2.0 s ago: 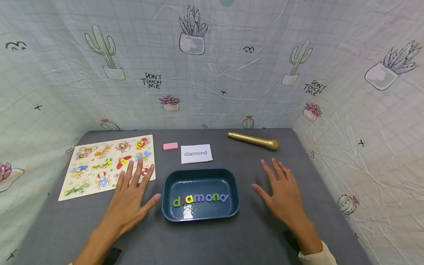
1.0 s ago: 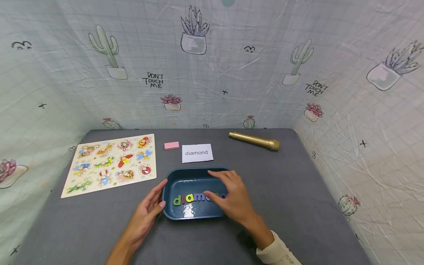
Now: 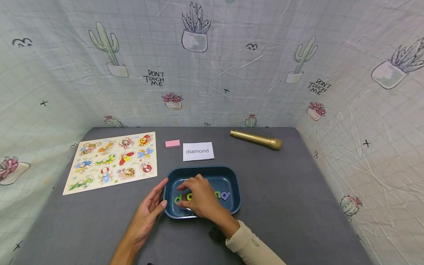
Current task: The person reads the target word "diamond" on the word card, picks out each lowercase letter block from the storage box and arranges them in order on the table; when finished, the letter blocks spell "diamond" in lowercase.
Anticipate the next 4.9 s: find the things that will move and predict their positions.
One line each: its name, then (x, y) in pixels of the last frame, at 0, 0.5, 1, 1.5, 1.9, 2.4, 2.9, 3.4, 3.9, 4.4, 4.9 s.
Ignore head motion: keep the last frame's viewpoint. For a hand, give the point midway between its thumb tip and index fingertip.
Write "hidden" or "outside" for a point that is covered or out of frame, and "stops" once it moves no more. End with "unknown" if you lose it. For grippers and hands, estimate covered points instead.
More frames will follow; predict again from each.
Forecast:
green letter d block: (178, 199) (178, 199) (178, 199) (179, 197) (185, 196) (194, 193) (205, 187) (218, 184) (231, 179) (242, 178) (245, 181)
right hand: (175, 197) (174, 200) (175, 202) (175, 198) (182, 198) (190, 195) (202, 190) (216, 186) (229, 180) (240, 180) (243, 182)

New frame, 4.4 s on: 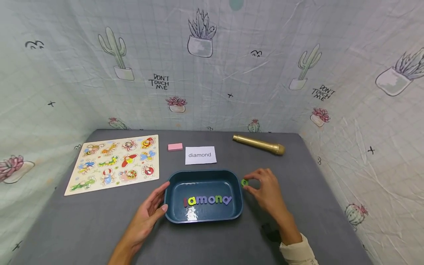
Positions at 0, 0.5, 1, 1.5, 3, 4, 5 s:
right hand: (243, 184) (246, 186) (246, 187) (245, 182) (188, 198) (182, 203) (186, 197)

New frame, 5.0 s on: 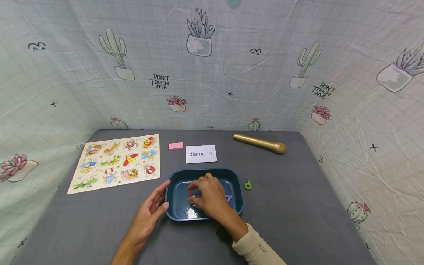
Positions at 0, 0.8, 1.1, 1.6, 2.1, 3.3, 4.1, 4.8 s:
red letter i block: (190, 194) (206, 188) (214, 187) (228, 184) (241, 183) (254, 184) stops
right hand: (186, 196) (204, 189) (211, 188) (226, 185) (239, 183) (253, 186) (252, 181) (231, 182)

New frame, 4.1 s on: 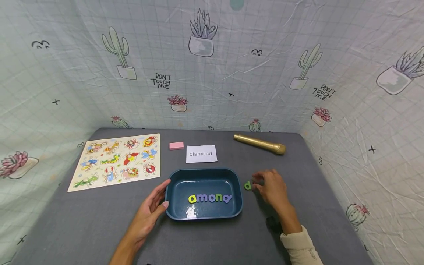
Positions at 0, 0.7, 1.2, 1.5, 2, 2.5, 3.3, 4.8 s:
yellow letter a block: (193, 199) (193, 199) (193, 199) (193, 199) (193, 199) (193, 199) (191, 195) (231, 182)
right hand: (252, 182) (231, 182) (211, 189) (198, 194) (190, 199) (189, 200) (188, 197) (230, 184)

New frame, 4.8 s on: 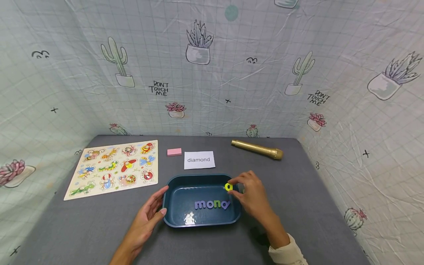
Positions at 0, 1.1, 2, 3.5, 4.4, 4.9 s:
yellow letter a block: (229, 187) (255, 188) (260, 190) hidden (261, 190) (261, 190)
right hand: (228, 189) (254, 190) (260, 193) (256, 185) (225, 194) (209, 200)

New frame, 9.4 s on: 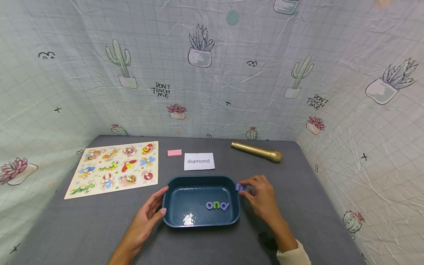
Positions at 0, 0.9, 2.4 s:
purple letter m block: (241, 188) (262, 190) (271, 192)
right hand: (239, 189) (261, 191) (270, 193)

